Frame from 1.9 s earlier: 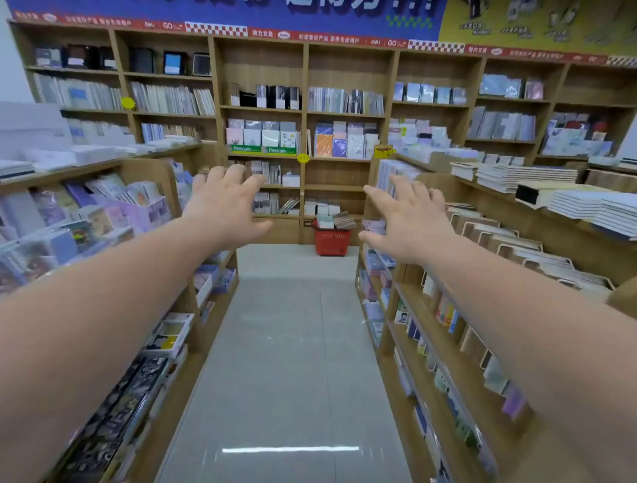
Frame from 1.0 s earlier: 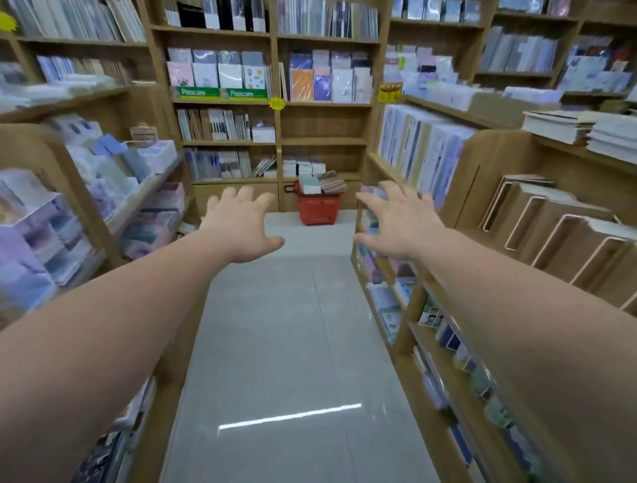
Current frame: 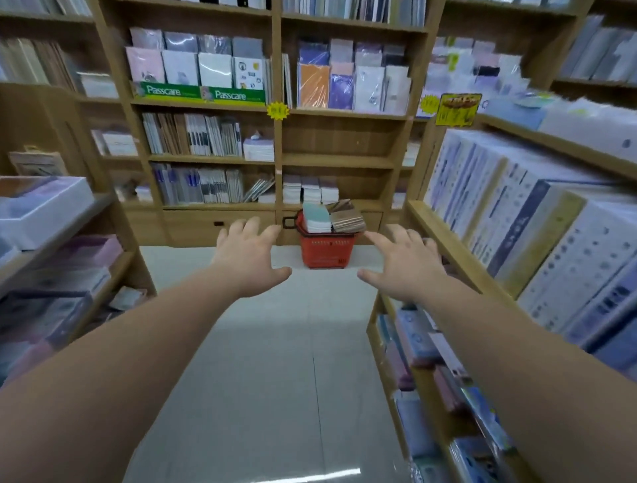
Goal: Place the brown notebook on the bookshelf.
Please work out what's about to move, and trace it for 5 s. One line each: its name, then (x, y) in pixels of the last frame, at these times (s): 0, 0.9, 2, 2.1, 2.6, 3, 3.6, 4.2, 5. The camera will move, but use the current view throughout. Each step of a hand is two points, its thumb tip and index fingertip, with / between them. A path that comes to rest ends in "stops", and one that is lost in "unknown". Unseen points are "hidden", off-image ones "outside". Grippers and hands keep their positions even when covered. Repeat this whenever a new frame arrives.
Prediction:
left hand: (291, 267)/(277, 224) (332, 184)/(324, 173) (334, 173)/(324, 171) (338, 173)/(327, 172) (351, 191)/(338, 195) (352, 212)/(342, 217) (350, 218)/(340, 221) (350, 220)/(338, 222) (358, 221)/(345, 223)
right hand: (355, 269)/(366, 227) (359, 186)/(363, 177) (349, 172)/(346, 170) (350, 172)/(345, 171) (358, 187)/(351, 187) (352, 208)/(344, 209) (350, 215)/(341, 211) (348, 215)/(339, 211) (357, 217)/(351, 210)

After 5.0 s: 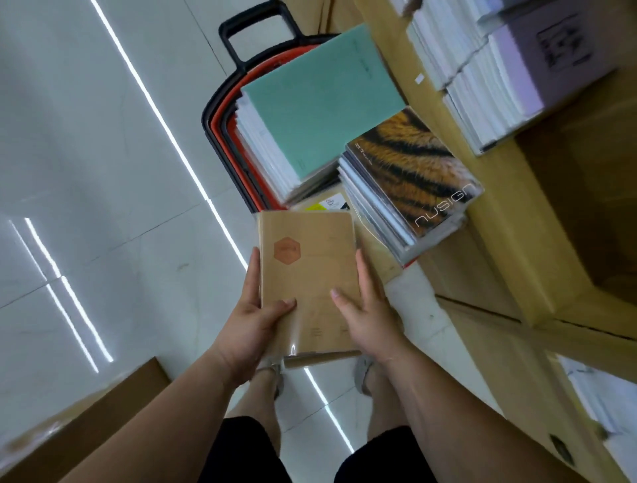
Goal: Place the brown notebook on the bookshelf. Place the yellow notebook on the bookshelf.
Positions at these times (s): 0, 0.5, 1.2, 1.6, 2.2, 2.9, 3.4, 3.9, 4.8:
brown notebook stack with hexagon logo: (308, 283) (338, 300) (596, 239) (583, 209) (555, 187) (549, 169) (562, 168) (568, 230) (568, 230)
yellow Truenes notebook pack: (363, 239) (363, 239) (363, 239) (363, 239) (363, 239) (363, 239) (363, 239) (363, 239) (349, 256)
left hand: (292, 301)/(261, 248) (316, 313)/(277, 239) (549, 227)/(590, 158) (555, 193)/(589, 170) (533, 177)/(543, 159) (505, 167)/(495, 174) (521, 154)/(520, 161) (387, 204)/(394, 183) (347, 284)/(335, 250)
right hand: (327, 286)/(358, 244) (361, 297)/(391, 255) (593, 267)/outside (591, 241)/(632, 235) (562, 209)/(586, 207) (550, 197)/(570, 196) (556, 197)/(580, 193) (427, 250)/(423, 221) (363, 292)/(361, 260)

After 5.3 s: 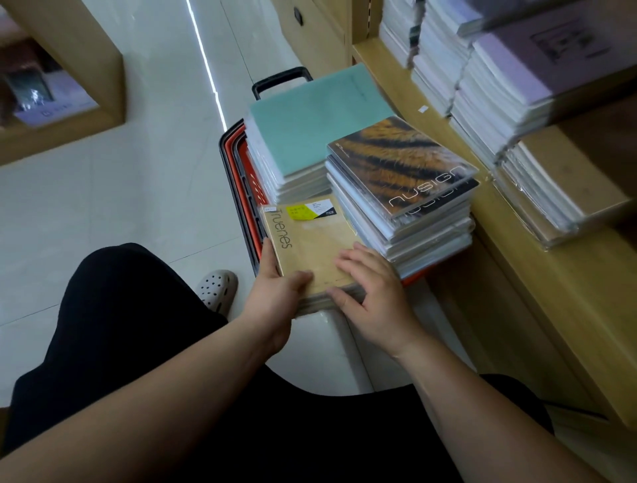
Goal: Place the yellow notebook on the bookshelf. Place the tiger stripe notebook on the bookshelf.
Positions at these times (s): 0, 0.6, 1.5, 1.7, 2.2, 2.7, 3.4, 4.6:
yellow Truenes notebook pack: (314, 249) (278, 218) (542, 145) (635, 154) (629, 138) (630, 138) (631, 143) (527, 129)
tiger stripe notebook stack: (401, 166) (401, 166) (401, 166) (401, 166) (401, 166) (401, 166) (401, 166) (371, 170)
left hand: (309, 278)/(300, 235) (249, 248)/(232, 183) (481, 138)/(531, 78) (583, 135)/(625, 104) (525, 172)/(594, 107) (534, 174)/(614, 114) (524, 187)/(630, 137) (371, 187)/(337, 149)
right hand: (328, 285)/(336, 261) (294, 226)/(337, 187) (564, 170)/(631, 149) outside outside outside/(614, 196) (525, 230)/(601, 213) (434, 177)/(440, 164)

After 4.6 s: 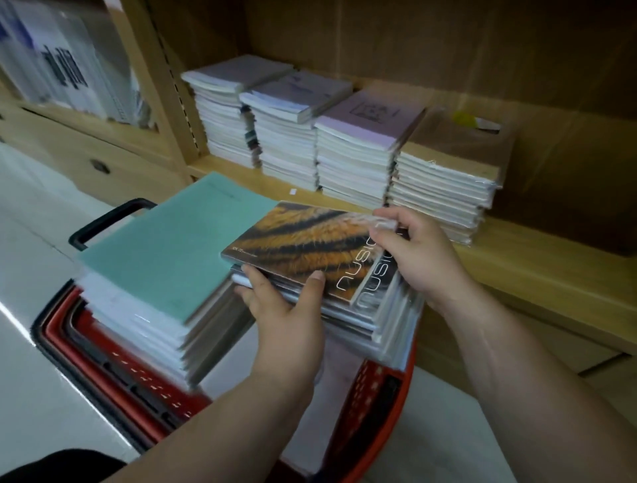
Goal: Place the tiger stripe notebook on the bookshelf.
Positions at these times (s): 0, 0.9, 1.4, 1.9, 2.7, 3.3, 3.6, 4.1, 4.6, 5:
tiger stripe notebook stack: (312, 249) (325, 285) (336, 276) (576, 163) (577, 225) (564, 220) (569, 217) (568, 213) (564, 200) (562, 202)
left hand: (320, 268)/(249, 250) (318, 306)/(262, 243) (322, 300)/(283, 225) (509, 198)/(495, 95) (557, 293)/(530, 210) (489, 284)/(526, 207) (501, 275)/(525, 195) (494, 258)/(518, 187) (517, 263)/(558, 199) (529, 263)/(558, 202)
right hand: (370, 228)/(367, 214) (386, 281)/(387, 238) (405, 286)/(412, 234) outside (624, 249)/outside (533, 295)/(599, 231) (541, 271)/(630, 223) (540, 250)/(617, 228) (594, 230)/(612, 210) (611, 239)/(607, 230)

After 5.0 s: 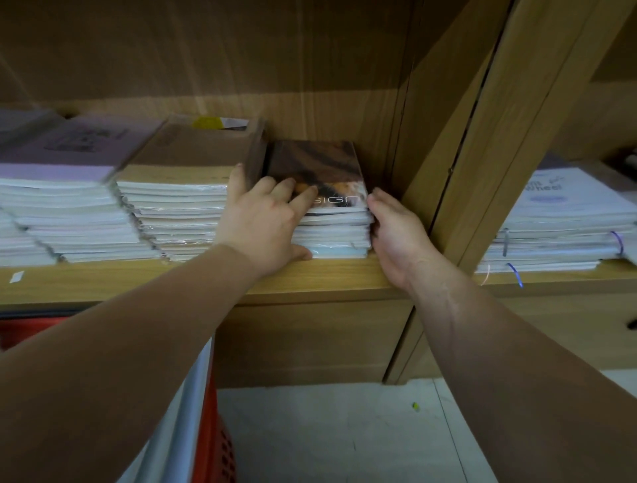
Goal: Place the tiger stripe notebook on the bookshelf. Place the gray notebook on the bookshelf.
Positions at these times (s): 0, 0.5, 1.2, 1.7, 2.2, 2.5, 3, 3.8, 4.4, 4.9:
tiger stripe notebook stack: (317, 179) (308, 177) (315, 235) stops
gray penguin notebook stack: (174, 428) (174, 428) (174, 428) (82, 427) (53, 437) (60, 441) (43, 362) (305, 149) (306, 158) (308, 159)
left hand: (317, 250)/(313, 180) (276, 251)/(267, 184) (231, 255)/(210, 180) (44, 481)/outside (69, 462)/outside outside (27, 448)/outside (293, 216)/(253, 142) (287, 209)/(268, 165) (285, 222)/(279, 156)
right hand: (367, 199)/(367, 191) (352, 192)/(344, 180) (307, 158)/(322, 129) (127, 350)/(127, 321) (116, 371)/(117, 330) (118, 367)/(132, 317) (139, 319)/(120, 263) (345, 148)/(352, 122) (338, 158)/(343, 150) (309, 201)/(340, 154)

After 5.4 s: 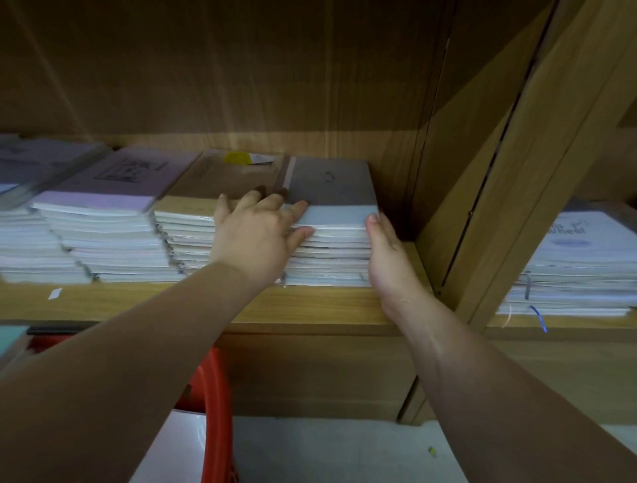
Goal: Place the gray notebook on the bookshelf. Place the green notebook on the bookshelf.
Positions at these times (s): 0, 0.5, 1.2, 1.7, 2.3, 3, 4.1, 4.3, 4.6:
green notebook stack: (10, 339) (10, 339) outside outside outside outside hidden outside outside
left hand: (309, 224)/(301, 197) (187, 278)/(185, 225) outside outside outside outside unknown
right hand: (375, 213)/(370, 207) (245, 225)/(293, 176) outside outside outside outside unknown

